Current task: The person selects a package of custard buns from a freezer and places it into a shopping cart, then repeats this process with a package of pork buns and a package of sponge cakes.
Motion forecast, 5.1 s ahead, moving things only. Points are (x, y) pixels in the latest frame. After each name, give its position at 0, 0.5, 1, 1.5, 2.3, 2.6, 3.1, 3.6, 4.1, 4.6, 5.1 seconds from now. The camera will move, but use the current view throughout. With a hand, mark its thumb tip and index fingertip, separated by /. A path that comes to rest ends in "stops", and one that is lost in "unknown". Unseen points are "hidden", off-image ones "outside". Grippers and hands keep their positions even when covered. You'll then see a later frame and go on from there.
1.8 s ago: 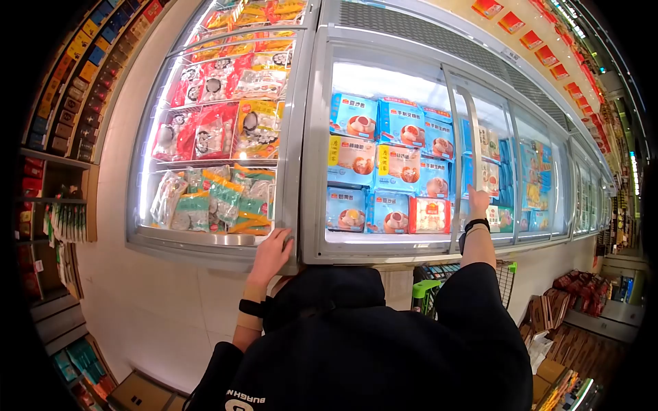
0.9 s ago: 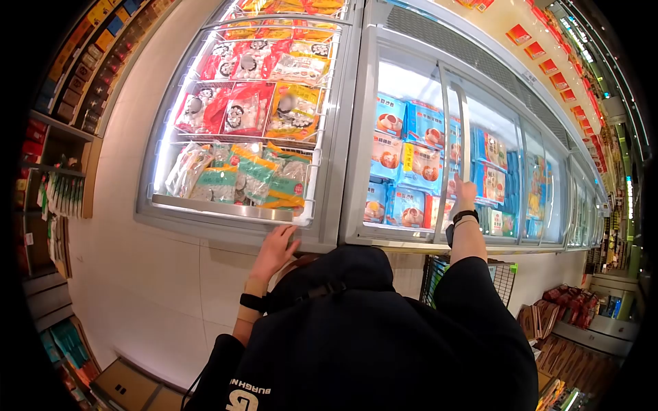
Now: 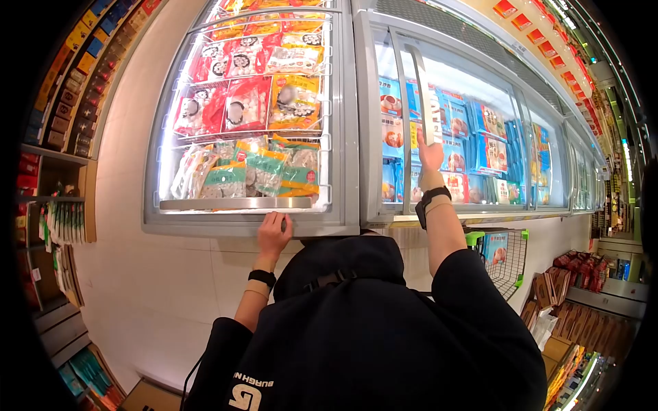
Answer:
sliding glass freezer lid: (471, 134) (457, 128) (462, 131) (452, 133) (460, 130) stops
left hand: (287, 217)/(284, 220) (286, 217)/(284, 221) (286, 217)/(284, 221) (289, 217)/(286, 219) (310, 357)/(306, 358) (308, 353)/(306, 356) (343, 380)/(338, 376) (355, 385)/(351, 385) (401, 374)/(389, 373) (461, 356)/(451, 352) (490, 330)/(482, 326)
right hand: (417, 132)/(427, 143) (392, 129)/(402, 143) (392, 129)/(402, 142) (386, 157)/(409, 145) (389, 317)/(392, 320) (399, 331)/(400, 335) (388, 376)/(381, 368) (412, 378)/(406, 375) (436, 388)/(431, 385) (452, 384)/(443, 385) (469, 377)/(463, 377)

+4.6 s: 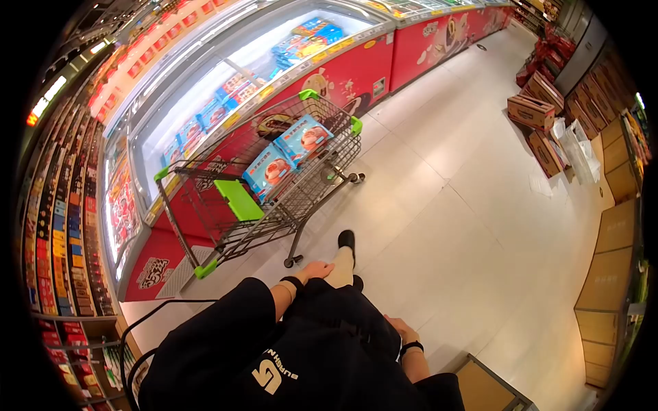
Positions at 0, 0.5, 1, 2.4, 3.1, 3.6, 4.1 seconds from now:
left hand: (334, 266)/(326, 271) (385, 205)/(372, 210) (387, 180)/(379, 187) (355, 77)/(355, 85) (357, 85)/(354, 94) (302, 58)/(298, 60) (263, 72)/(249, 73)
right hand: (383, 315)/(386, 323) (427, 288)/(426, 293) (463, 195)/(458, 204) (396, 60)/(398, 64) (353, 9)/(355, 6) (349, 12)/(358, 16) (351, 10)/(357, 12)

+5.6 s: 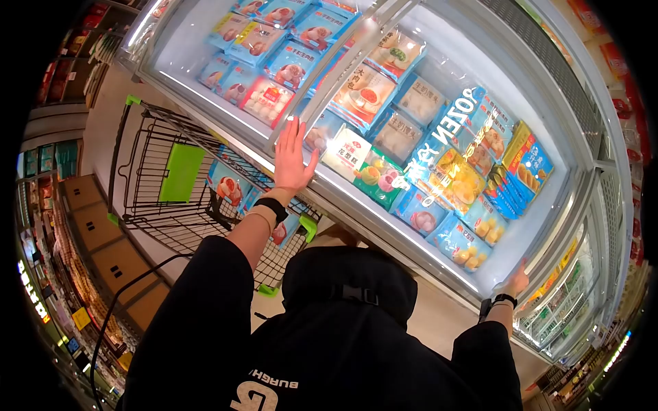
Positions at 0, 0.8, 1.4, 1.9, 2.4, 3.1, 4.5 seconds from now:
sliding glass freezer lid: (447, 149) (422, 133) (381, 99) (346, 59) (346, 57) (347, 70) (347, 70)
right hand: (524, 257)/(512, 270) (503, 236)/(503, 243) (467, 202)/(471, 206) (416, 160)/(427, 166) (408, 171)/(424, 169) (461, 258)/(463, 254) (467, 202)/(463, 203)

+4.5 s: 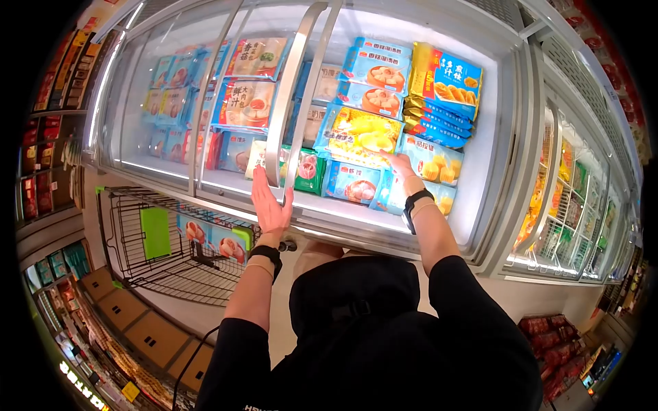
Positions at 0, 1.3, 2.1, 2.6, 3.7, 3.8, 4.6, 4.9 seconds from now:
yellow and blue durian custard bun package: (362, 134) (398, 168) (394, 188) (397, 190) (393, 198) (392, 197) (420, 205) (411, 198)
left hand: (289, 190)/(261, 168) (340, 189)/(330, 176) (356, 216)/(353, 193) (359, 219)/(357, 199) (350, 195)/(353, 189) (350, 194)/(353, 188) (435, 250)/(401, 247) (401, 235)/(384, 221)
right hand: (378, 150)/(386, 154) (444, 216)/(440, 199) (440, 231)/(446, 210) (442, 235)/(449, 212) (451, 216)/(438, 212) (451, 215)/(439, 211) (439, 225)/(430, 212) (447, 226)/(439, 212)

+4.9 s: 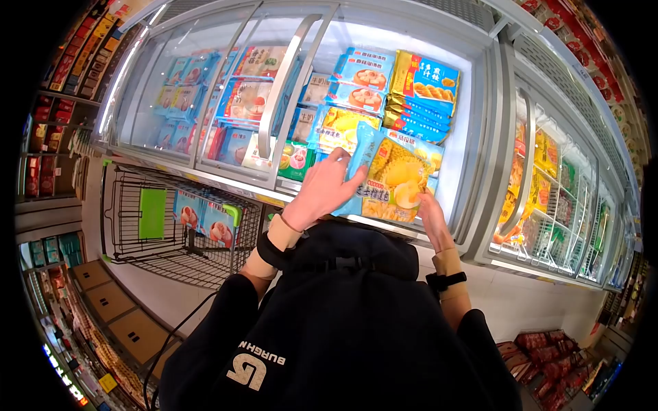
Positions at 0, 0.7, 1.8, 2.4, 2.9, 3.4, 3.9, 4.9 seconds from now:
yellow and blue durian custard bun package: (389, 177) (357, 163) (358, 172) (356, 182) (304, 216) (227, 287) (232, 276) (203, 230)
left hand: (364, 170)/(352, 166) (302, 147)/(325, 147) (286, 145)/(306, 152) (294, 154)/(298, 177) (250, 210)/(267, 216) (193, 284)/(211, 291) (203, 270)/(213, 277) (186, 217)/(189, 216)
right hand: (420, 192)/(413, 183) (400, 195)/(402, 157) (405, 198)/(416, 174) (399, 200)/(402, 182) (346, 212)/(347, 200) (251, 282)/(254, 273) (253, 274)/(260, 261) (208, 235)/(218, 231)

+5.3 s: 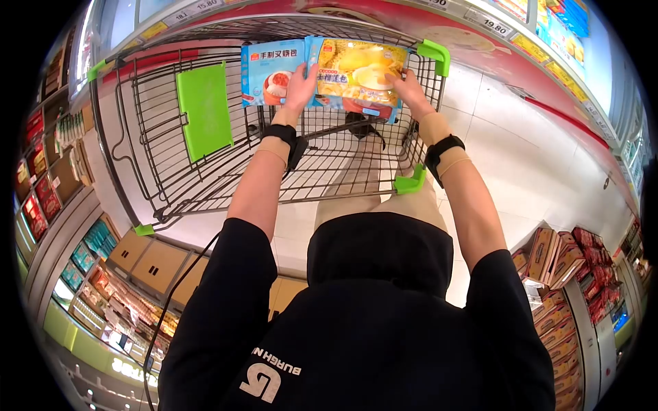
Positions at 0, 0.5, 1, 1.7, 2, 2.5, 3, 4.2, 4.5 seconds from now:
left hand: (316, 65)/(305, 63) (372, 124)/(363, 111) (521, 137)/(523, 115) (574, 91)/(583, 75) (581, 68)/(579, 62) (576, 62)/(569, 56) (579, 60)/(572, 53) (547, 45)/(543, 46) (555, 47)/(548, 48)
right hand: (386, 74)/(400, 71) (403, 116)/(404, 104) (539, 162)/(535, 156) (598, 148)/(601, 141) (602, 113)/(607, 104) (603, 108)/(605, 100) (609, 93)/(609, 89) (611, 95)/(614, 91) (612, 95)/(615, 92)

